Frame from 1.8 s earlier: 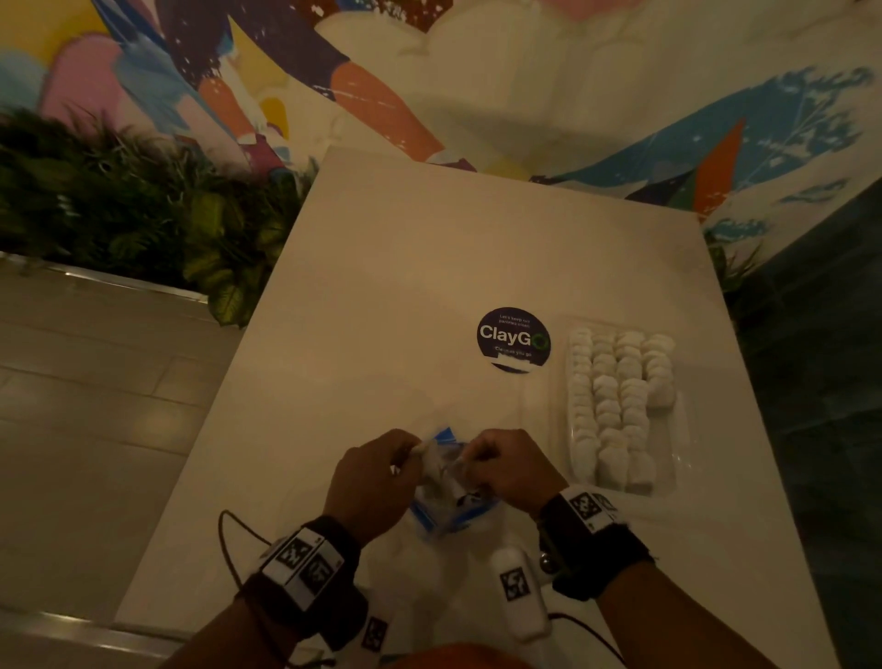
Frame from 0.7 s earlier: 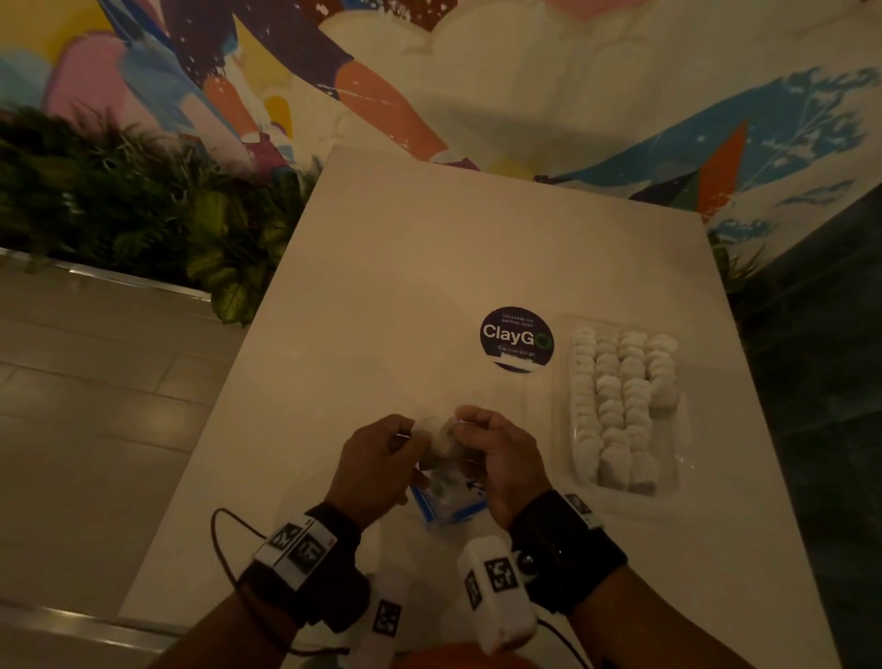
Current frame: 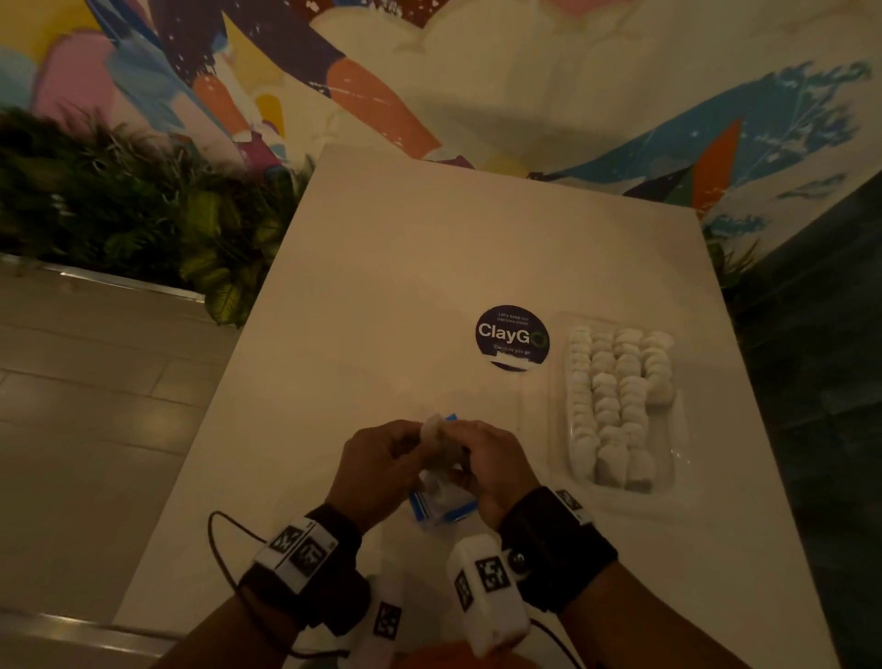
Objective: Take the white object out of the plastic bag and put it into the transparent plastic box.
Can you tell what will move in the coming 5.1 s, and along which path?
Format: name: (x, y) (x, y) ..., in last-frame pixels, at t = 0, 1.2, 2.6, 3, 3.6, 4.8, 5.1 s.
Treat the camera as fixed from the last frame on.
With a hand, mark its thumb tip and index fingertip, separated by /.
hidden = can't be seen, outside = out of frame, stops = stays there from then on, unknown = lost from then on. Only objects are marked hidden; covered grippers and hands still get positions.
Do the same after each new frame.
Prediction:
small white pouch: (436, 439) (440, 444) (442, 426) (559, 413) (657, 407) (665, 410) (669, 414)
left hand: (437, 434)/(446, 440) (422, 438)/(419, 439) (435, 421)/(444, 412) (435, 454)/(438, 440) (428, 464)/(434, 456) stops
right hand: (442, 424)/(433, 431) (457, 446)/(458, 434) (442, 419)/(451, 412) (563, 415)/(566, 403) (659, 412)/(660, 408) (663, 416)/(681, 417) (691, 406)/(692, 392)

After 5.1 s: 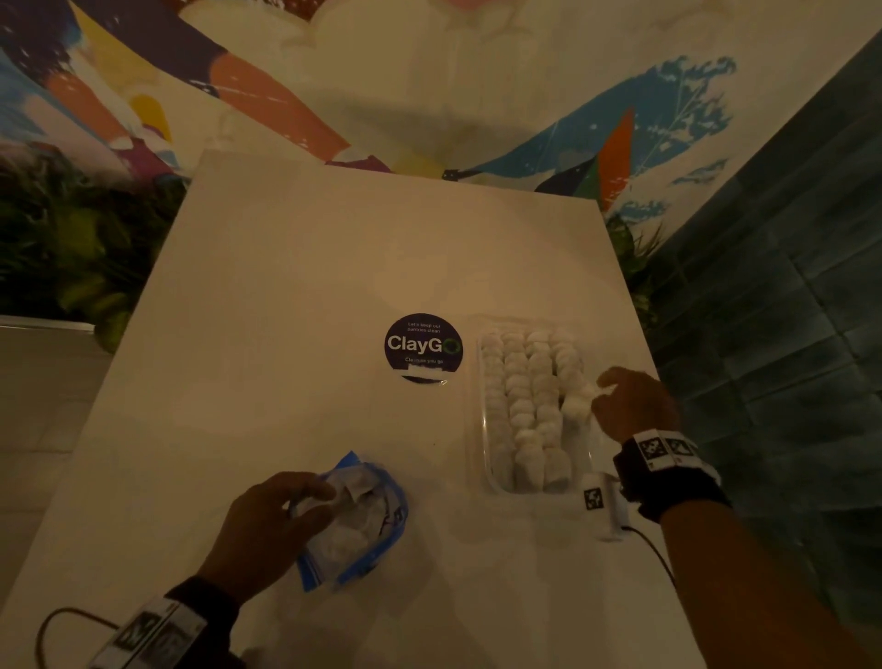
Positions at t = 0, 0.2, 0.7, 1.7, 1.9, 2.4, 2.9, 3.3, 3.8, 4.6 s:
clear zip bag with blue trim: (356, 523) (356, 523) (356, 523) (356, 523) (356, 523) (356, 523) (334, 515) (339, 521) (332, 516) (336, 511)
left hand: (324, 506)/(330, 500) (325, 508)/(331, 499) (324, 511)/(327, 502) (322, 517)/(327, 504) (326, 512)/(330, 499) (333, 512)/(343, 507) (317, 512)/(336, 479) (304, 531)/(326, 524) (339, 535)/(339, 479) (308, 490)/(315, 478)
right hand: (597, 399)/(598, 385) (595, 391)/(588, 373) (586, 388)/(578, 371) (579, 380)/(570, 384) (591, 359)/(585, 360) (568, 415)/(578, 414) (330, 536)/(342, 509) (343, 523)/(349, 503) (342, 505)/(332, 493) (379, 453)/(371, 446)

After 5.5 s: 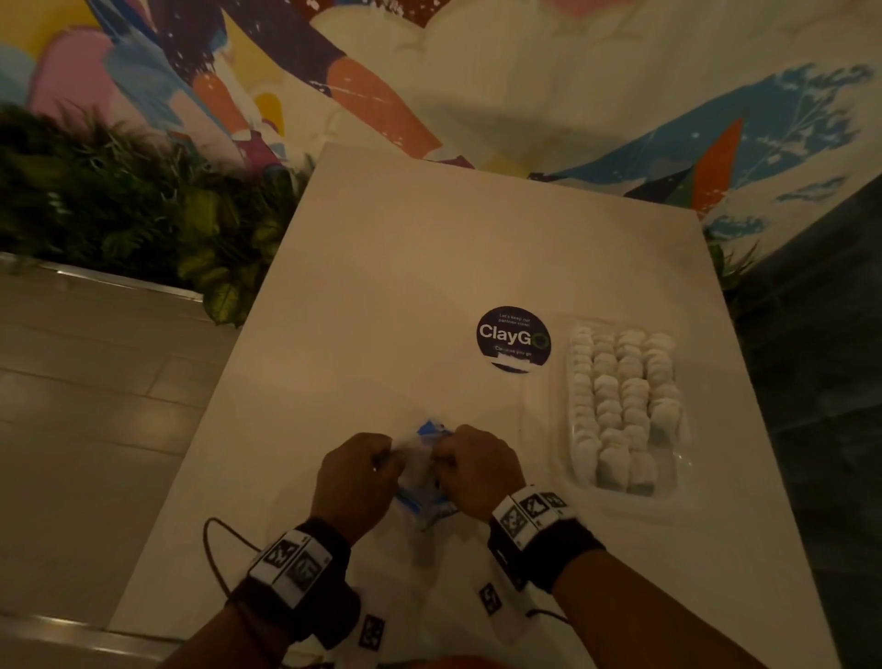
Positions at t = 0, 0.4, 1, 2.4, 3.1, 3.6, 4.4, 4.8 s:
small white pouch: (411, 454) (414, 442) (408, 424) (426, 417) (437, 425) (440, 429) (447, 428) (654, 428)
left hand: (403, 450)/(395, 465) (403, 443)/(402, 442) (392, 419)/(399, 415) (415, 401)/(426, 394) (404, 395)/(430, 401) (417, 399)/(441, 407) (437, 435)/(449, 418) (418, 445)/(420, 438)
right hand: (432, 456)/(430, 463) (443, 435)/(446, 435) (471, 423)/(463, 423) (432, 421)/(429, 403) (452, 417)/(456, 410) (449, 413)/(450, 403) (452, 434)/(454, 419) (662, 424)/(664, 407)

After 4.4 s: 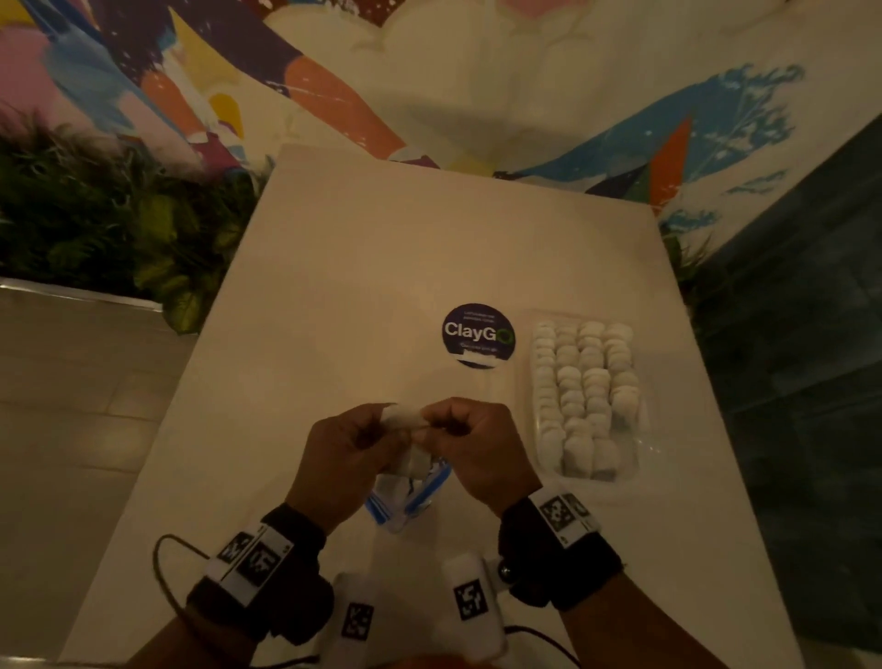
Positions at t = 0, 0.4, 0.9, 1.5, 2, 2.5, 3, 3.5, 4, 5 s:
clear zip bag with blue trim: (407, 492) (407, 492) (407, 492) (407, 492) (407, 492) (407, 492) (407, 492) (404, 474) (422, 485) (421, 496)
small white pouch: (405, 426) (612, 415) (619, 424) (629, 428) stops
left hand: (399, 434)/(411, 417) (383, 446)/(385, 439) (385, 459)/(387, 452) (388, 460)/(392, 452) (383, 464)/(387, 454) (385, 468)/(390, 457) (384, 474)/(381, 453) (385, 448)/(384, 439) (400, 467)/(404, 464) (443, 438)/(443, 414)
right hand: (415, 432)/(415, 417) (620, 411)/(621, 394) (624, 428)/(629, 419) (630, 433)/(637, 443) (628, 439)/(630, 437) (619, 429)/(626, 428) (540, 397)/(533, 389) (409, 487)/(405, 468) (433, 474)/(433, 471) (428, 427)/(426, 420)

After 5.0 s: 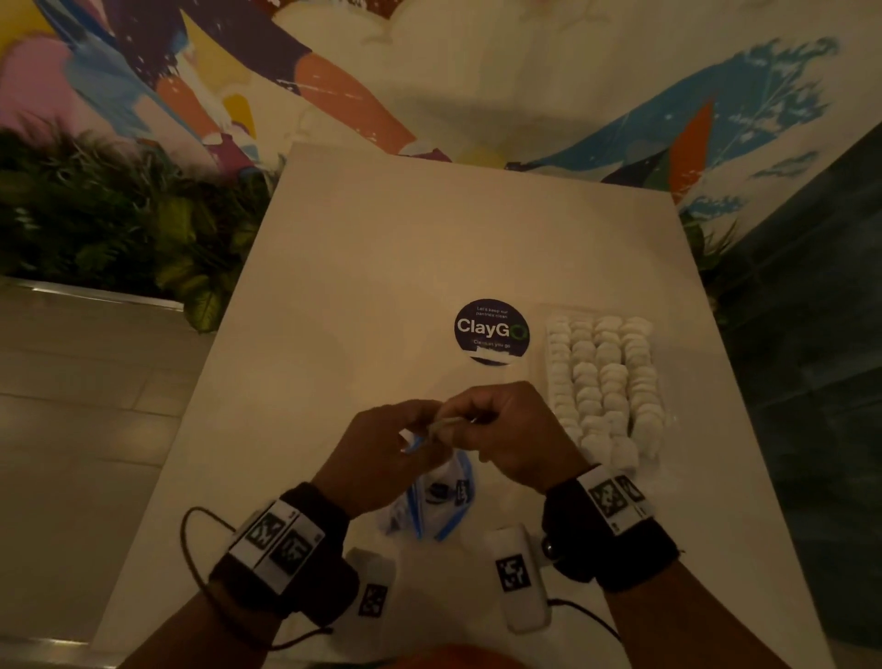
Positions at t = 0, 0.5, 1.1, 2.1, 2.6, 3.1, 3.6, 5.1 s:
clear zip bag with blue trim: (433, 497) (426, 487) (423, 481) (423, 481) (432, 485) (440, 488) stops
small white pouch: (438, 429) (406, 437) (403, 432) (370, 450) (390, 450) (367, 439) (425, 410) (656, 459)
left hand: (454, 438)/(455, 413) (408, 424)/(401, 449) (403, 425)/(406, 448) (367, 436)/(370, 437) (390, 455)/(390, 468) (366, 438)/(374, 442) (422, 405)/(433, 405) (416, 465)/(407, 443)
right hand: (439, 427)/(436, 420) (436, 465)/(440, 457) (460, 438)/(460, 438) (446, 442)/(441, 448) unknown

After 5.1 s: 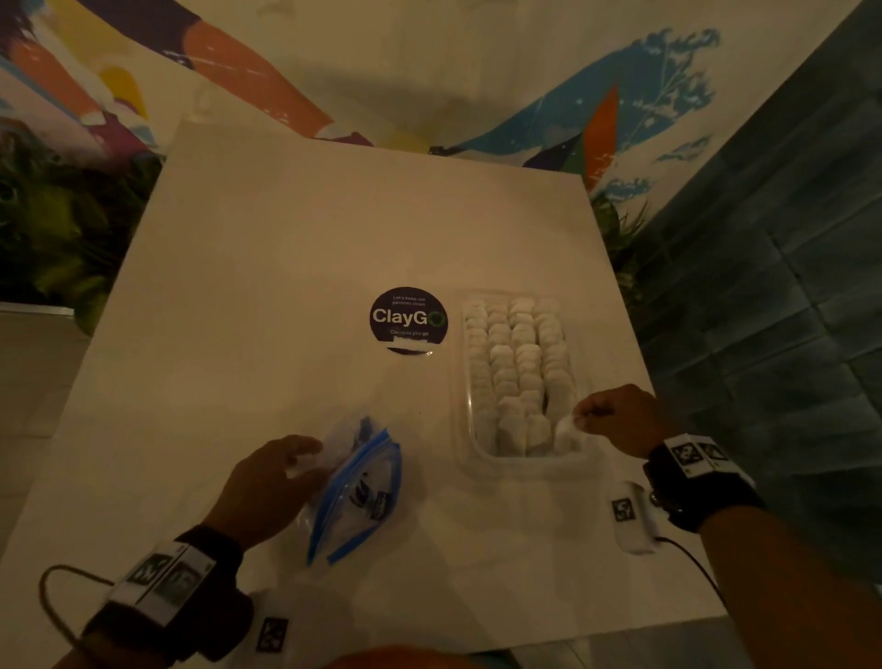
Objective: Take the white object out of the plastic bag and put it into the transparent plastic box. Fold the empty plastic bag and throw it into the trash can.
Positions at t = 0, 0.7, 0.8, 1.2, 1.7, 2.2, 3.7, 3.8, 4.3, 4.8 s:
clear zip bag with blue trim: (353, 490) (353, 493) (352, 492) (360, 492) (333, 467) (317, 468) (326, 534) (315, 544) (318, 473) (310, 441)
left hand: (328, 465)/(320, 444) (322, 460)/(320, 452) (323, 457)/(324, 473) (326, 469)/(324, 460) (327, 450)/(300, 472) (285, 445)/(256, 474) (290, 452)/(281, 498) (305, 467)/(277, 504) (266, 438)/(292, 468) (260, 434)/(276, 466)
right hand: (575, 426)/(573, 419) (561, 422)/(551, 417) (556, 420)/(551, 425) (556, 404)/(553, 399) (309, 476)/(332, 480) (355, 467)/(350, 452) (361, 417)/(354, 423) (341, 444)/(339, 459) (386, 416)/(370, 435) (370, 435)/(363, 439)

